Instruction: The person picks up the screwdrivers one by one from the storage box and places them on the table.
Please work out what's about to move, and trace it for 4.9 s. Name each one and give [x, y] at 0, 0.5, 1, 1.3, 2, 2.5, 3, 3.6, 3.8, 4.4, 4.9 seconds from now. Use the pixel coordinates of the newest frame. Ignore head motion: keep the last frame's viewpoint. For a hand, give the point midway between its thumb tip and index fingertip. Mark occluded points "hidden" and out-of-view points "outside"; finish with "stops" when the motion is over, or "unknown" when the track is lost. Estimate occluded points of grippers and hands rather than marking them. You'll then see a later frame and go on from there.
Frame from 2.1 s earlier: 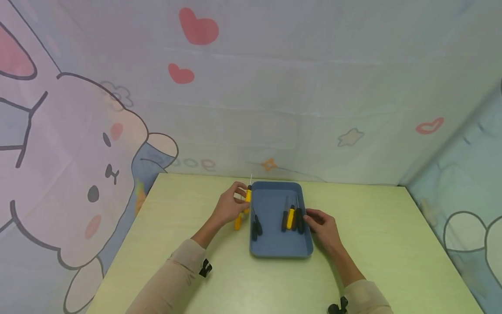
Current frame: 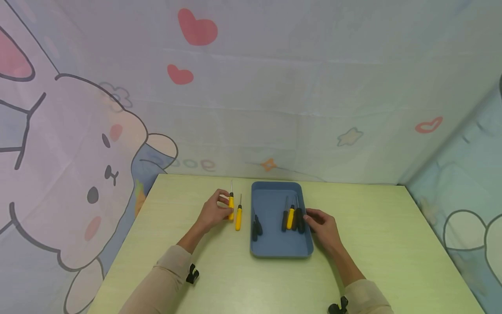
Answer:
yellow-handled screwdriver: [231, 201] [231, 206] [234, 208] [234, 210] [235, 213] [236, 213] [235, 215] [241, 218] stops
left hand: [231, 200] [231, 203] [233, 205] [232, 206] [230, 210] [231, 210] [231, 211] [232, 203] [234, 201] [247, 197] [254, 197]

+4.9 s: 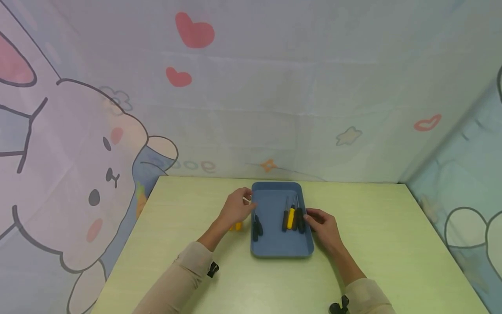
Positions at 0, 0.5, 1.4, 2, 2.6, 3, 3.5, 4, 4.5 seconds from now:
small black screwdriver: [260, 225] [260, 225] hidden hidden hidden hidden [268, 209] [267, 202] [267, 200]
left hand: [254, 197] [257, 205] [264, 220] [261, 218] [262, 217] [263, 216] [266, 208] [264, 202] [264, 199]

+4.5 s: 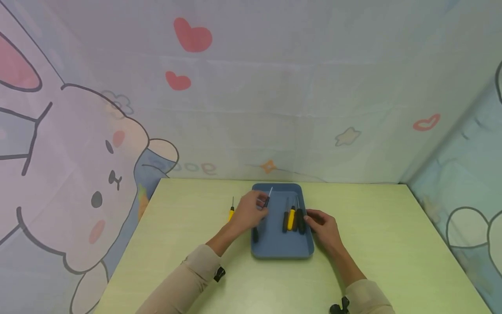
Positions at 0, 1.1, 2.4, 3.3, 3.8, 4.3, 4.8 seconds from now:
small black screwdriver: [267, 201] [257, 198] [233, 201] [225, 207] [224, 211] [223, 214] [221, 213]
left hand: [264, 200] [256, 197] [234, 197] [228, 200] [227, 204] [225, 208] [222, 211]

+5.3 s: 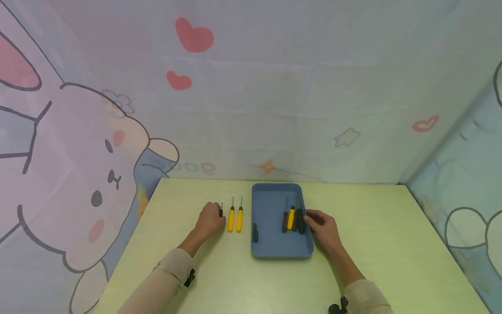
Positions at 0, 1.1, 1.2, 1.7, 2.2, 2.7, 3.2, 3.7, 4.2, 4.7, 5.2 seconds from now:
left hand: [221, 212] [225, 202] [226, 200] [236, 198] [243, 200] [250, 203] [256, 212] [264, 217] [264, 221] stops

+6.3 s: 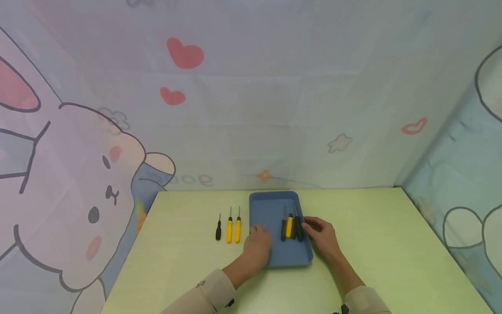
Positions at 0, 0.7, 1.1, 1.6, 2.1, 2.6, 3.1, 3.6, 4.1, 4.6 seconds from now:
small black screwdriver: hidden hidden [268, 228] [265, 220] [259, 212] [249, 211] [239, 209] [233, 207] [225, 207] [218, 208]
left hand: [260, 236] [263, 236] [264, 230] [262, 217] [256, 212] [249, 211] [241, 208] [235, 207] [227, 207] [220, 208]

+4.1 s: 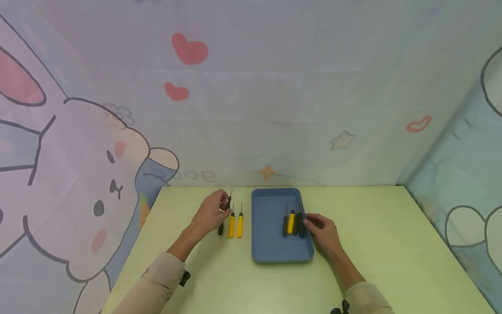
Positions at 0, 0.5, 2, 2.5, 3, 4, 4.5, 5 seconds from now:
small black screwdriver: [227, 203] [221, 204] [210, 215] [211, 219] [211, 221] stops
left hand: [230, 203] [223, 204] [213, 212] [213, 216] [213, 218] [211, 217] [214, 212] [229, 207]

